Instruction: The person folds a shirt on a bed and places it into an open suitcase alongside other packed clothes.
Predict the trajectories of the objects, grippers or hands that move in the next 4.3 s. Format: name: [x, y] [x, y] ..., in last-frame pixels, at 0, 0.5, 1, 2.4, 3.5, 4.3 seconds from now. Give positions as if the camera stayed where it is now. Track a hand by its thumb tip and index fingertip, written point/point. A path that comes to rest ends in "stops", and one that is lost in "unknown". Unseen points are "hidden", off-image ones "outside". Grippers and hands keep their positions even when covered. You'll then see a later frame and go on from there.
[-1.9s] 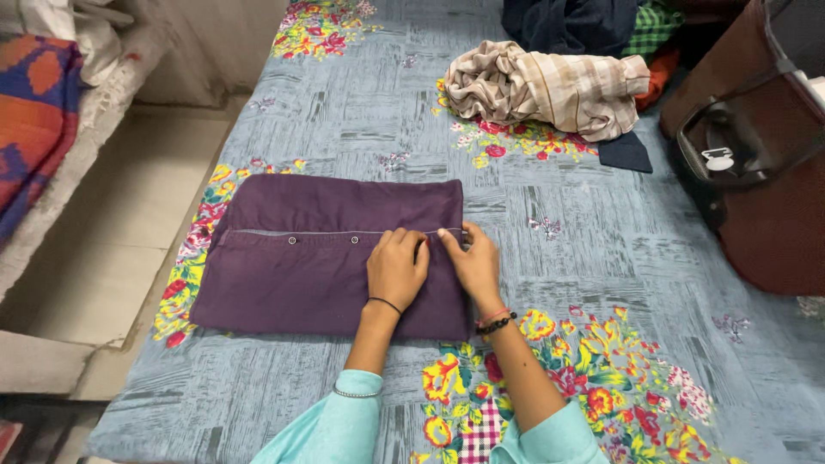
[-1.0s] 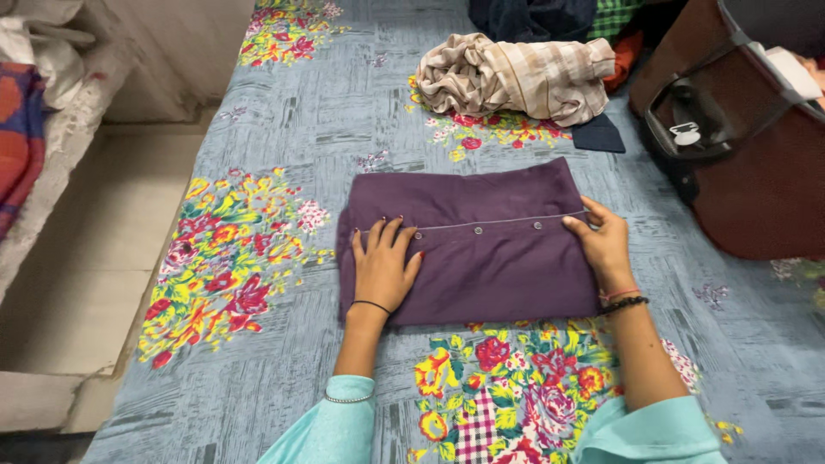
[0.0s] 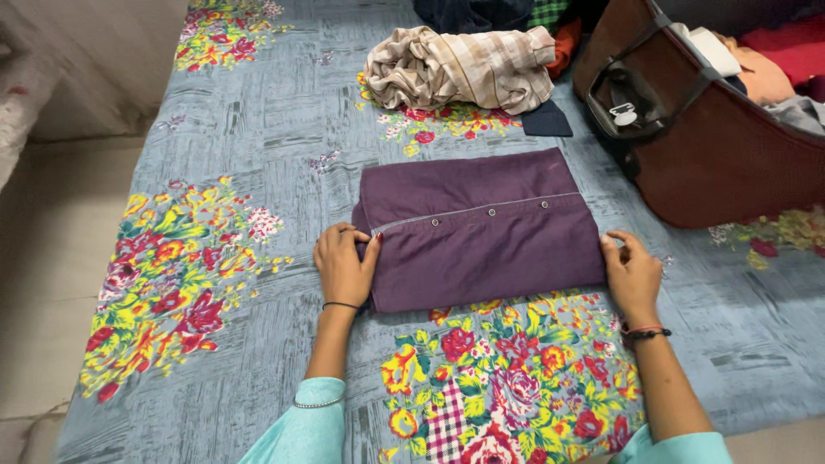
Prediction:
purple button-up shirt: [480, 232] [481, 233] [480, 234] [481, 233] [483, 258] [478, 256]
left hand: [378, 241]/[364, 241] [367, 236]/[356, 232] [405, 236]/[394, 223] [420, 294]/[430, 267] [381, 184]/[367, 182] [383, 182]/[372, 167]
right hand: [606, 241]/[610, 235] [604, 255]/[614, 247] [585, 259]/[593, 238] [615, 284]/[592, 263] [573, 177]/[576, 176] [563, 168]/[570, 169]

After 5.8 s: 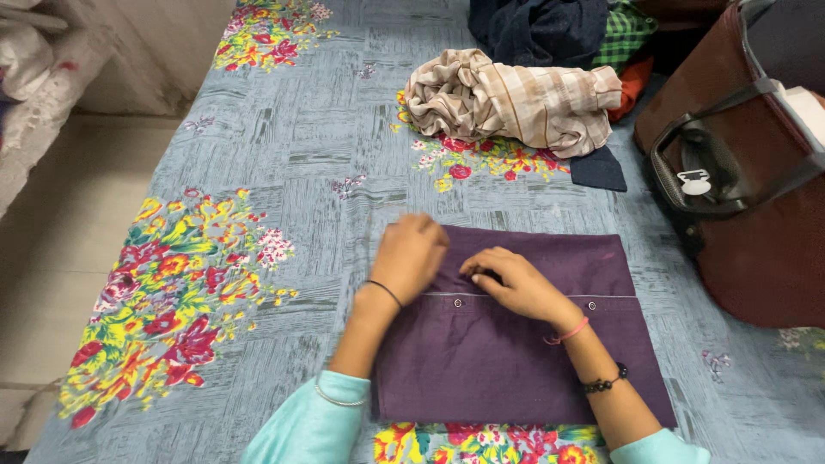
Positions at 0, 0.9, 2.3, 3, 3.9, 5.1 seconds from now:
left hand: [445, 248]/[442, 241] [486, 283]/[479, 243] [495, 293]/[473, 243] [494, 296]/[478, 250] [503, 380]/[452, 319] [542, 363]/[539, 331]
right hand: [475, 278]/[465, 268] [517, 285]/[513, 256] [541, 297]/[552, 263] [606, 338]/[631, 305] [586, 356]/[589, 339] [586, 362]/[590, 354]

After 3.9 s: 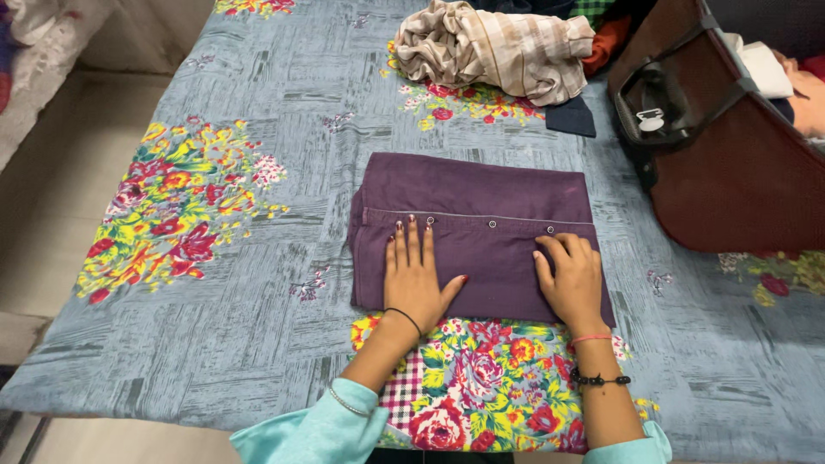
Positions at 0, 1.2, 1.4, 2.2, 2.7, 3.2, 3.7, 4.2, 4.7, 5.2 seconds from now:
purple button-up shirt: [477, 238] [473, 236] [475, 237] [472, 234] [470, 237] [482, 240] [455, 231] [425, 231] stops
left hand: [464, 274]/[422, 223] [499, 264]/[498, 237] [500, 266]/[498, 234] [497, 260]/[482, 219] [494, 260]/[479, 221] [468, 204]/[483, 195] [455, 193]/[474, 191] [351, 193]/[365, 194] [358, 197]/[369, 195] [370, 205]/[363, 188]
right hand: [535, 255]/[539, 240] [535, 258]/[539, 253] [517, 266]/[517, 241] [558, 251]/[577, 222] [581, 248]/[604, 230] [598, 237]/[589, 215] [509, 211]/[523, 166] [386, 227]/[405, 179] [372, 236]/[385, 190] [348, 298]/[346, 268]

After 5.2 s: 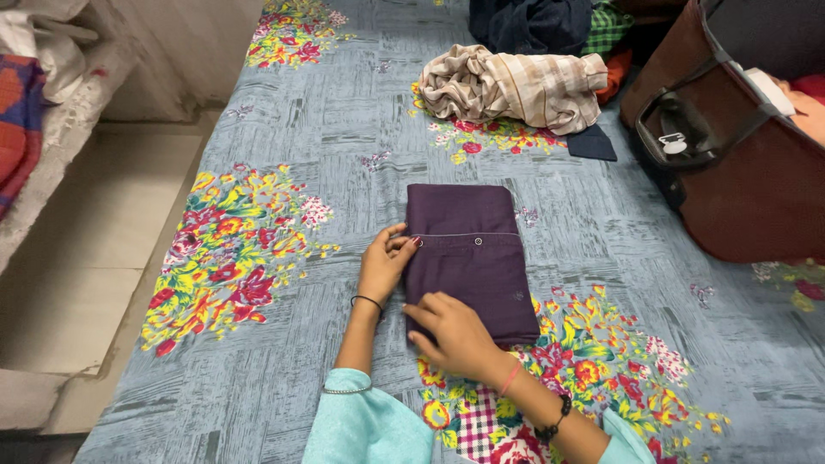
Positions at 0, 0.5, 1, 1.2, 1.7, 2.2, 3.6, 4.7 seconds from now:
left hand: [414, 243]/[404, 227] [411, 246]/[396, 224] [410, 251]/[409, 227] [410, 254]/[414, 229] [444, 266]/[419, 228] [447, 271]/[419, 225] [442, 340]/[427, 251] [510, 246]/[520, 240]
right hand: [410, 336]/[406, 306] [456, 270]/[462, 233] [427, 368]/[409, 323] [431, 370]/[413, 336] [457, 239]/[463, 210] [490, 206]/[487, 193] [500, 348]/[529, 284] [514, 319]/[523, 322]

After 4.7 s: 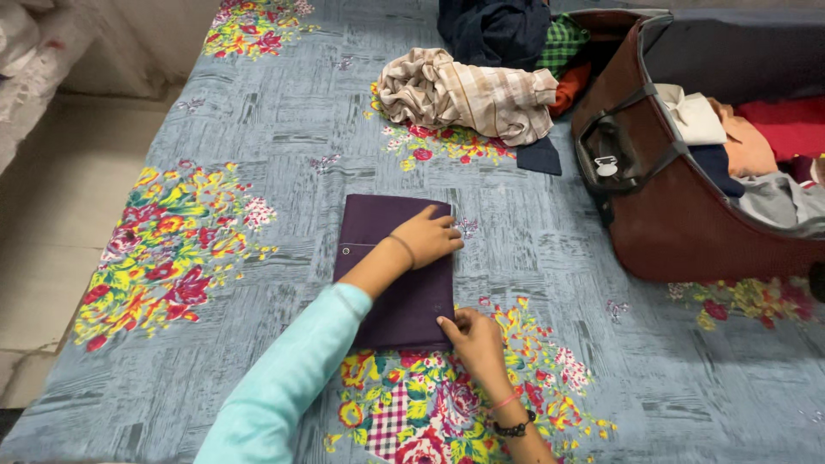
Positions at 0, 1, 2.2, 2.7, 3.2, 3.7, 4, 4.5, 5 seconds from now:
purple button-up shirt: [394, 273] [422, 209] [429, 270] stops
left hand: [446, 249]/[456, 244] [380, 169]/[383, 151] [401, 323]/[404, 299] [401, 318]/[405, 297] [411, 324]/[413, 291] [411, 327]/[413, 289] [412, 327]/[412, 286] [413, 327]/[409, 284] [408, 327]/[387, 282]
right hand: [442, 319]/[451, 322] [492, 205]/[493, 190] [472, 319]/[467, 308] [417, 300]/[431, 300] [427, 294]/[429, 285] [424, 295]/[423, 280] [423, 299]/[421, 280] [425, 300]/[422, 267] [430, 326]/[428, 313]

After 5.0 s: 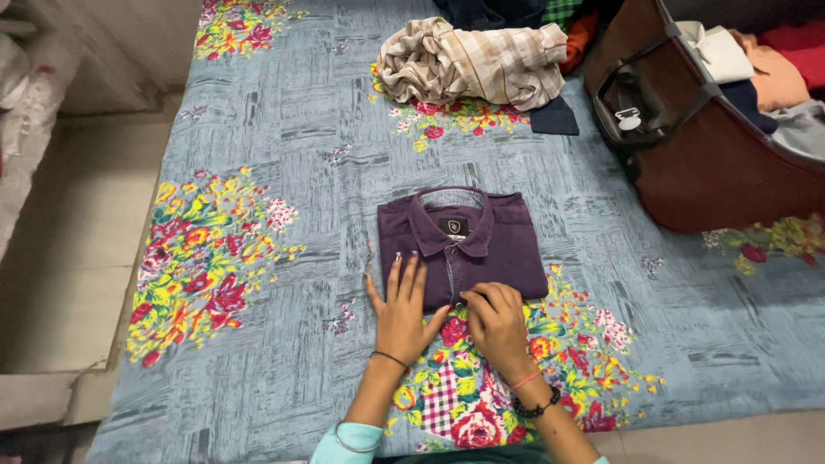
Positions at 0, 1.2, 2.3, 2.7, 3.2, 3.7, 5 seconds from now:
purple button-up shirt: [460, 247] [458, 247] [456, 252] [455, 251] [458, 250] [457, 249] [813, 17]
left hand: [447, 308]/[421, 266] [454, 279]/[441, 282] [413, 246]/[398, 219] [394, 244]/[370, 227] [394, 247]/[376, 232] [399, 240]/[384, 243] [734, 5]/outside
right hand: [470, 305]/[467, 292] [469, 303]/[465, 290] [484, 246]/[495, 216] [505, 233]/[520, 206] [532, 247]/[550, 225] [515, 237]/[520, 236] outside

